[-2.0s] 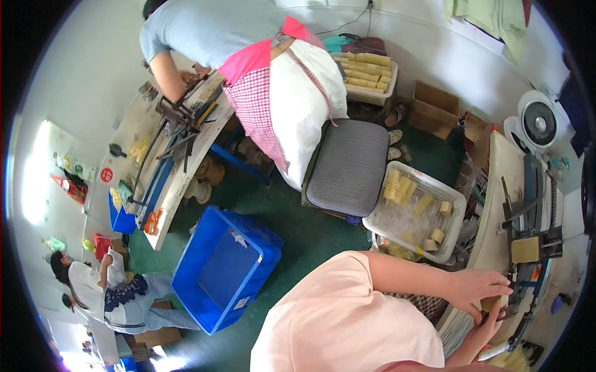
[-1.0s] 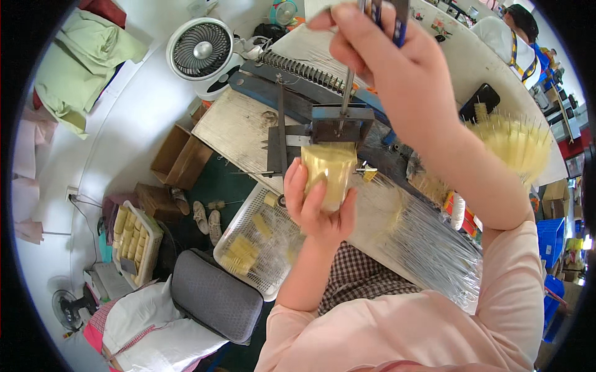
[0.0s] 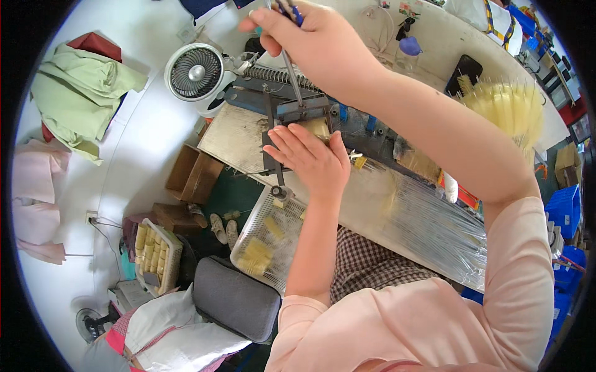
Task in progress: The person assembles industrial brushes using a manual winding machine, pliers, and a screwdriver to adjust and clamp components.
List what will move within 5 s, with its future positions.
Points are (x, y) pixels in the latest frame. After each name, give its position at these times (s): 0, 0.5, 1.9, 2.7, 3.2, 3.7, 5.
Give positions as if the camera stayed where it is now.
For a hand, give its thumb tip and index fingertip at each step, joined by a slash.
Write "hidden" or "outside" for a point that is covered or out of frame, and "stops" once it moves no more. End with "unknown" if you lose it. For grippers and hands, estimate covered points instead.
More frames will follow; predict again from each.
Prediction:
thick yellow bristle bundle: (315, 131) (321, 145) (313, 136) (307, 136) (311, 137) (313, 133) hidden
blue thread snips: (289, 11) (363, 176) (322, 161) (327, 162) (335, 173) (333, 174) (323, 70)
clear plastic wrapper: (315, 132) hidden hidden hidden (285, 144) (233, 185) hidden
weighted metal press rod: (292, 74) (277, 23) (277, 23) (277, 23) (277, 23) (277, 23) (272, 70)
left hand: (337, 134)/(290, 122) (310, 143)/(312, 127) (297, 153)/(304, 133) (284, 142)/(286, 137) (272, 148)/(272, 139) (201, 210)/(201, 201) (362, 127)/(341, 96)
right hand: (254, 12)/(250, 34) (357, 152)/(349, 174) (322, 137)/(315, 155) (322, 128)/(312, 149) (342, 157)/(305, 158) (337, 156)/(301, 156) (305, 65)/(263, 54)

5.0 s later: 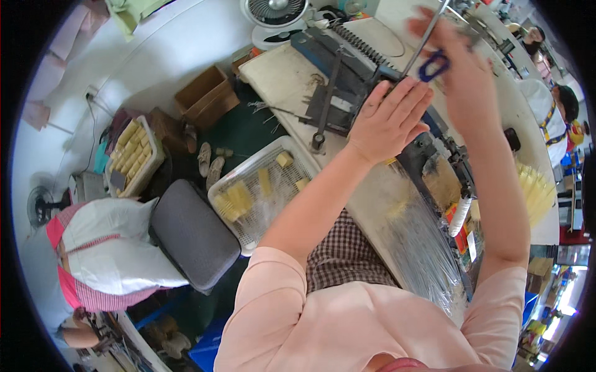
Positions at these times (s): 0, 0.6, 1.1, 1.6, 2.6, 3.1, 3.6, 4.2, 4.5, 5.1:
blue thread snips: (436, 64) (391, 176) stops
weighted metal press rod: (426, 35) (426, 3) stops
yellow bottle brush: (480, 206) (480, 206) (480, 206) (480, 206) (480, 206) (481, 206) (539, 191) hidden hidden hidden
folded steel wire stem: hidden hidden hidden hidden hidden (443, 267) (459, 281) (504, 252) (492, 257) (470, 254)
left hand: (424, 128)/(425, 93) (336, 129)/(351, 130) (317, 107)/(327, 100) (354, 76)/(308, 59) (407, 272)/(429, 243) (476, 212)/(481, 209) (524, 208)/(535, 202) (493, 246)/(492, 244) (487, 252)/(484, 249) (471, 244)/(476, 241)
right hand: (430, 51)/(405, 19) (375, 213)/(385, 188) (407, 288)/(419, 275) (407, 295)/(420, 283) (448, 281)/(455, 279) (455, 296)/(454, 295) (477, 314)/(479, 312) (528, 298)/(531, 291) (521, 275)/(524, 266) (490, 284)/(488, 277)

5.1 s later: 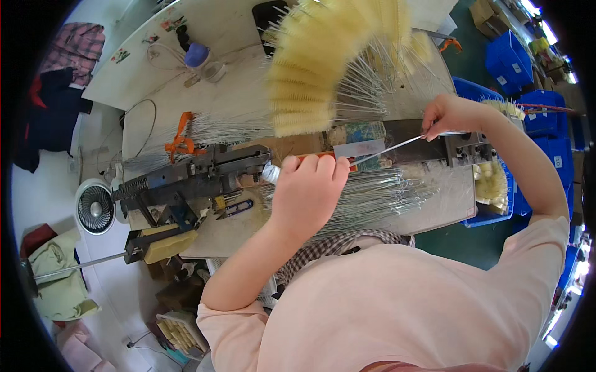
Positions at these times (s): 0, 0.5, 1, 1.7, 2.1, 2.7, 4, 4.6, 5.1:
folded steel wire stem: (363, 160) (374, 132) (371, 135) (341, 140) stops
white taped clamp lever: (271, 173) (271, 173) (295, 181) (282, 175) (277, 182) stops
red and yellow tray: (317, 155) (317, 155) (317, 155) (335, 157) (344, 158) (341, 158) (406, 164) (415, 162) (341, 94)
flat metal scraper: (359, 149) (359, 149) (359, 149) (359, 149) hidden hidden (386, 148) (388, 143) (371, 148)
small yellow bristle tuft: hidden hidden hidden hidden hidden (211, 213) (362, 173) (336, 155) (314, 140)
left hand: (335, 174)/(336, 166) (260, 197)/(252, 186) (305, 174)/(297, 163) (295, 179)/(280, 164) (190, 264)/(193, 266) (198, 253)/(199, 250) (355, 180)/(351, 192) (397, 158)/(396, 170) (314, 154)/(328, 156)
right hand: (432, 141)/(424, 134) (319, 143)/(308, 136) (303, 150)/(294, 145) (312, 185)/(297, 167) (373, 151)/(363, 136) (359, 143)/(353, 135) (431, 145)/(421, 141) (441, 146)/(426, 140) (377, 101)/(371, 91)

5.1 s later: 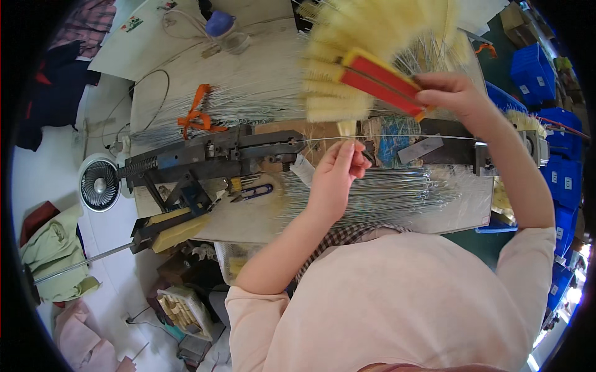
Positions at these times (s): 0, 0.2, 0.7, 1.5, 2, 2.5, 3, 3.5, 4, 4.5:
red and yellow tray: (382, 85) (351, 128) (360, 139) (357, 135) (358, 135) (358, 135) (353, 138) (358, 136) (355, 137) (362, 135)
flat metal scraper: (420, 149) (420, 149) (420, 149) (384, 134) (363, 127) (358, 156) (343, 135) (374, 135) (350, 136) (396, 118)
small yellow bristle tuft: (346, 129) (339, 135) (336, 145) (338, 137) (350, 137) (352, 137) (345, 140) (356, 140) (350, 140) (359, 139)
left hand: (348, 145)/(361, 149) (338, 147)/(351, 153) (298, 133)/(348, 130) (289, 140)/(348, 126) (292, 135)/(344, 122) (290, 139)/(344, 124) (292, 137)/(345, 124) (288, 139)/(338, 125) (289, 136)/(340, 125) (293, 134)/(337, 123)
right hand: (422, 100)/(413, 86) (383, 124)/(377, 111) (380, 132)/(375, 128) (386, 156)/(372, 147) (409, 135)/(399, 129) (397, 156)/(388, 153) (389, 140)/(382, 137) (414, 139)/(405, 133) (391, 140)/(386, 135) (413, 119)/(417, 114)

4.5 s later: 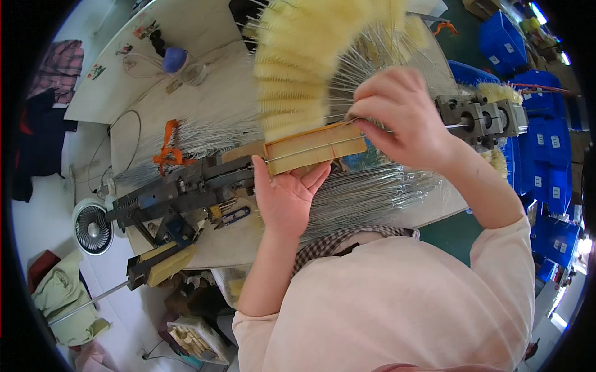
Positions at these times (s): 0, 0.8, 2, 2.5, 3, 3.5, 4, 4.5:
folded steel wire stem: (356, 139) (356, 139) (356, 139) (356, 139) (356, 139) (356, 139) (379, 133) (393, 26)
white taped clamp lever: hidden hidden (299, 186) (299, 186) (299, 186) (299, 186) (307, 183) (285, 188)
red and yellow tray: (315, 147) (311, 148) (317, 164) stops
flat metal scraper: (337, 126) (348, 139) (393, 190) (410, 183) (465, 156) (333, 175) (391, 139) (388, 150)
small yellow bristle tuft: (316, 150) (311, 150) (338, 142) (338, 142) (338, 142) (338, 142) (333, 141) (353, 9)
folded steel wire stem: hidden hidden hidden hidden hidden (219, 169) (358, 215) (365, 141)
black feeder lever with knob: hidden hidden (191, 280) (185, 297) hidden hidden hidden hidden
left hand: (251, 159)/(295, 138) (256, 158)/(300, 139) (191, 283)/(193, 278) (179, 284)/(189, 280) (270, 227)/(258, 212) (276, 224)/(280, 217) (330, 206)/(329, 180) (304, 207)/(291, 194)
right hand: (362, 120)/(363, 115) (380, 185)/(359, 145) (393, 193)/(384, 176) (417, 193)/(419, 187) (456, 166)/(453, 161) (330, 185)/(329, 168) (393, 140)/(381, 121) (401, 44)/(395, 35)

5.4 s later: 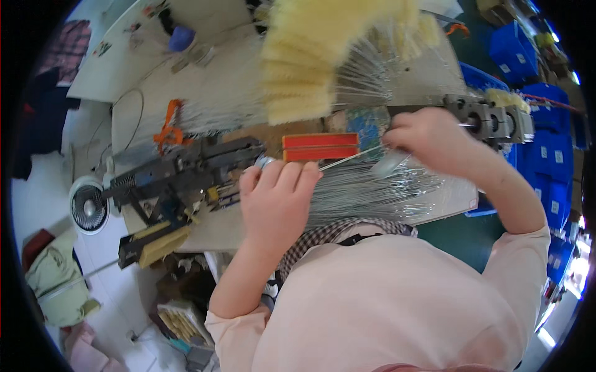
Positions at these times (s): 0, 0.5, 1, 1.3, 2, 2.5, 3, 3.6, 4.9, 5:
white taped clamp lever: (264, 165) (293, 174) (281, 167) (279, 168) (273, 171) (273, 171) (273, 171) hidden hidden hidden
red and yellow tray: (320, 147) (320, 147) (320, 147) (320, 147) (323, 142) (367, 79) (316, 130) (329, 132) (317, 133) (318, 132)
flat metal scraper: (389, 162) (293, 154) (301, 192) (314, 190) (346, 146) (435, 79) (362, 127) (351, 99) (303, 127) (315, 132)
folded steel wire stem: (354, 156) (370, 129) (336, 132) stops
small yellow bristle tuft: hidden (193, 215) (193, 215) (193, 215) (197, 208) (380, 158) (300, 137) (302, 141) (309, 139) (310, 137)
left hand: (311, 176)/(312, 168) (288, 167)/(287, 154) (307, 166)/(280, 150) (297, 173)/(274, 152) (195, 215)/(207, 213) (372, 170)/(371, 183) (306, 146)/(321, 152) (260, 139)/(319, 125) (255, 138)/(313, 120) (258, 136)/(315, 120)
right hand: (409, 150)/(401, 143) (306, 147)/(298, 137) (306, 164)/(283, 151) (318, 173)/(289, 160) (357, 141)/(348, 127) (413, 94)/(404, 84) (367, 116)/(354, 102) (377, 110)/(369, 98) (353, 136)/(343, 130) (358, 133)/(348, 127)

